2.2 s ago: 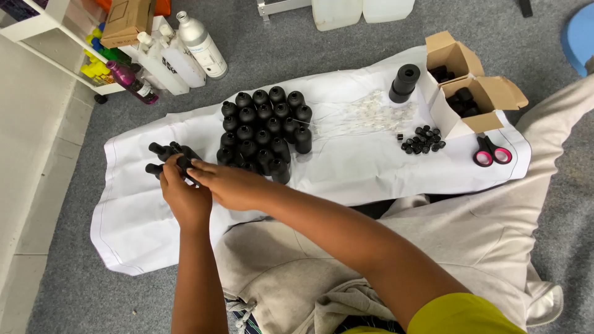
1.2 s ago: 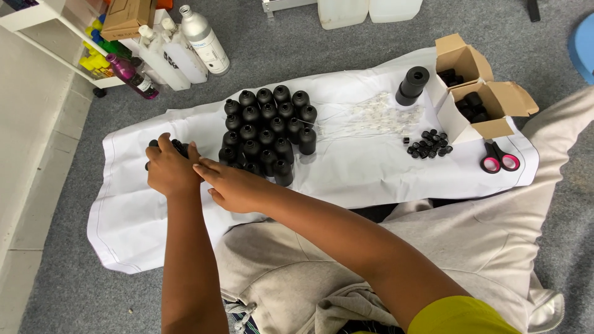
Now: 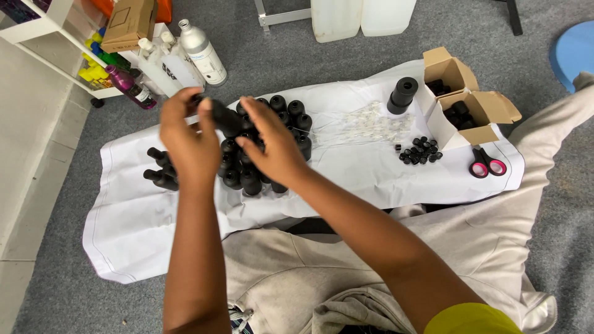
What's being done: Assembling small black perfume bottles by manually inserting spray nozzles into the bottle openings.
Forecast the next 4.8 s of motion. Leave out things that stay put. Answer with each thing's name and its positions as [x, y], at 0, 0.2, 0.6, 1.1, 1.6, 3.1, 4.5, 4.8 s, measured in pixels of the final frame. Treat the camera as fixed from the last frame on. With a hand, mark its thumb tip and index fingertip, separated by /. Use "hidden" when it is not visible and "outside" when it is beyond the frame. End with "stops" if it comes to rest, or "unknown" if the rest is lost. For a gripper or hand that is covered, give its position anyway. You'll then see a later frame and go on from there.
black perfume bottle: [221, 117] [283, 104] [351, 114] [351, 132] [351, 134] [349, 134] stops
black bottle cap: hidden hidden hidden hidden hidden [395, 77] [346, 118] [346, 119]
left hand: [205, 99]/[199, 90] [277, 90]/[254, 61] [364, 116]/[348, 94] [366, 136]/[352, 117] [365, 139]/[353, 120] [365, 135]/[353, 125] [361, 141]/[356, 140] [360, 141]/[356, 140]
right hand: [241, 138]/[241, 98] [286, 126]/[294, 94] [410, 103]/[403, 98] [465, 84]/[470, 81] [457, 94]/[470, 96] [402, 73]/[398, 67] [344, 117]/[337, 109] [345, 118]/[338, 110]

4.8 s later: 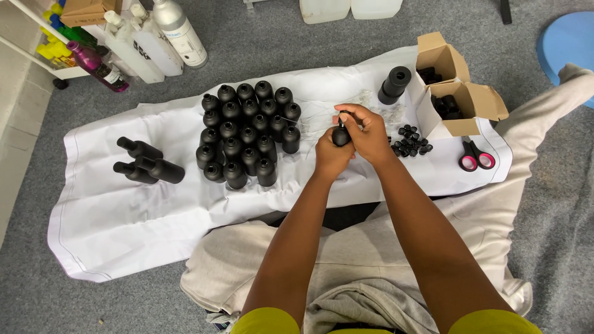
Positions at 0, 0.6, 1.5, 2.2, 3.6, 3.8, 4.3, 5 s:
black perfume bottle: [341, 135] [338, 135] [340, 136] [339, 135] [267, 91] [224, 95] [166, 124] [169, 149]
black bottle cap: [343, 117] [341, 119] [341, 121] [338, 121] [268, 68] [215, 72] [152, 106] hidden
left hand: [354, 140]/[349, 138] [352, 138]/[348, 141] [355, 145]/[353, 140] [355, 142]/[352, 142] [278, 104]/[254, 53] [235, 105]/[220, 56] [179, 126]/[153, 104] [163, 150]/[162, 140]
right hand: [342, 116]/[334, 108] [338, 120]/[333, 112] [346, 113]/[332, 113] [339, 114]/[331, 114] [287, 110]/[278, 73] [258, 127]/[245, 95] [226, 162]/[206, 143] [190, 172]/[171, 157]

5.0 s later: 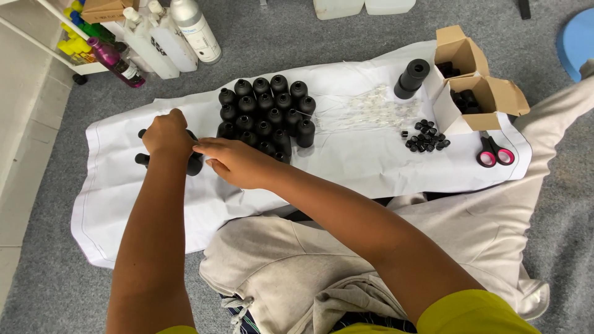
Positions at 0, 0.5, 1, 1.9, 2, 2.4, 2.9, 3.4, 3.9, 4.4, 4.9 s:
black perfume bottle: [305, 134] [305, 134] [305, 134] [313, 127] [316, 128] [355, 107] [370, 134] [373, 139] [372, 141] [369, 141] [366, 139]
left hand: [181, 140]/[181, 130] [182, 146]/[182, 133] [190, 133]/[178, 120] [301, 114]/[313, 93] [307, 114]/[320, 93] [336, 119]/[335, 94] [375, 149]/[364, 121] [376, 153]/[370, 126] [379, 154]/[366, 132] [378, 153]/[364, 134] [376, 150]/[361, 130]
right hand: [211, 161]/[193, 145] [209, 164]/[196, 152] [210, 164]/[196, 154] [306, 132]/[308, 112] [307, 131]/[310, 117] [357, 101]/[368, 83] [366, 136]/[369, 120] [398, 111]/[388, 115] [423, 99]/[414, 99] [419, 106]/[420, 114] [411, 94]/[413, 96]

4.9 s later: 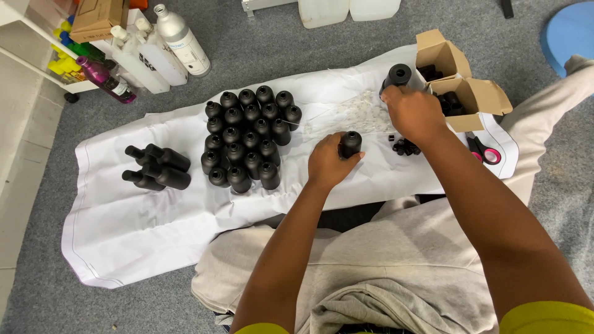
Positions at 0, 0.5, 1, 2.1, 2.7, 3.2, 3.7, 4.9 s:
clear spray nozzle with tube: hidden [388, 88] [377, 65] [408, 66] [386, 67] [379, 67] [367, 79] [355, 95]
right hand: [391, 99]/[393, 100] [393, 93]/[388, 86] [410, 69]/[407, 67] [421, 57]/[415, 50] [394, 64]/[391, 52] [385, 65]/[380, 54] [369, 79]/[365, 71] [361, 92]/[351, 86]

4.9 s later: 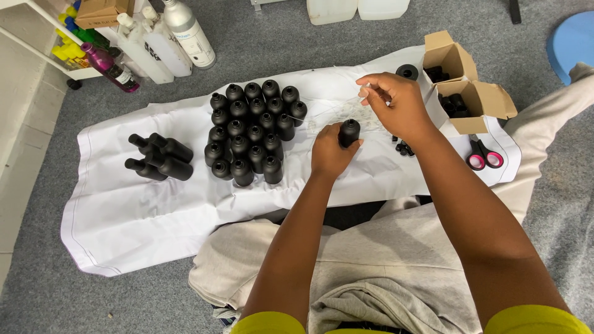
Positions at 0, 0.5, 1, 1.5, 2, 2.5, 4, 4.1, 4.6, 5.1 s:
clear spray nozzle with tube: [363, 92] [361, 94] [360, 98] [359, 98] [357, 99] [359, 96] [353, 109] stops
right hand: [369, 89]/[360, 82] [368, 91]/[359, 85] [367, 96]/[356, 91] [365, 95]/[355, 89] [363, 97]/[353, 92] [364, 93]/[354, 88] [354, 109]/[350, 101] [355, 109]/[349, 100] [353, 108]/[349, 101] [358, 105]/[353, 99]

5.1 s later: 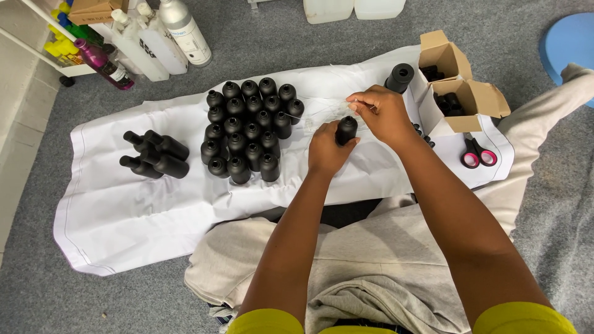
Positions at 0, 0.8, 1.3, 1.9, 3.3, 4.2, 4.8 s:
clear spray nozzle with tube: [353, 107] [351, 111] [350, 114] [349, 116] [345, 119] stops
right hand: [354, 104]/[350, 98] [350, 110]/[347, 103] [350, 112]/[346, 107] [349, 115]/[344, 110] [347, 118]/[341, 111] [354, 114]/[342, 112] [347, 119]/[344, 112]

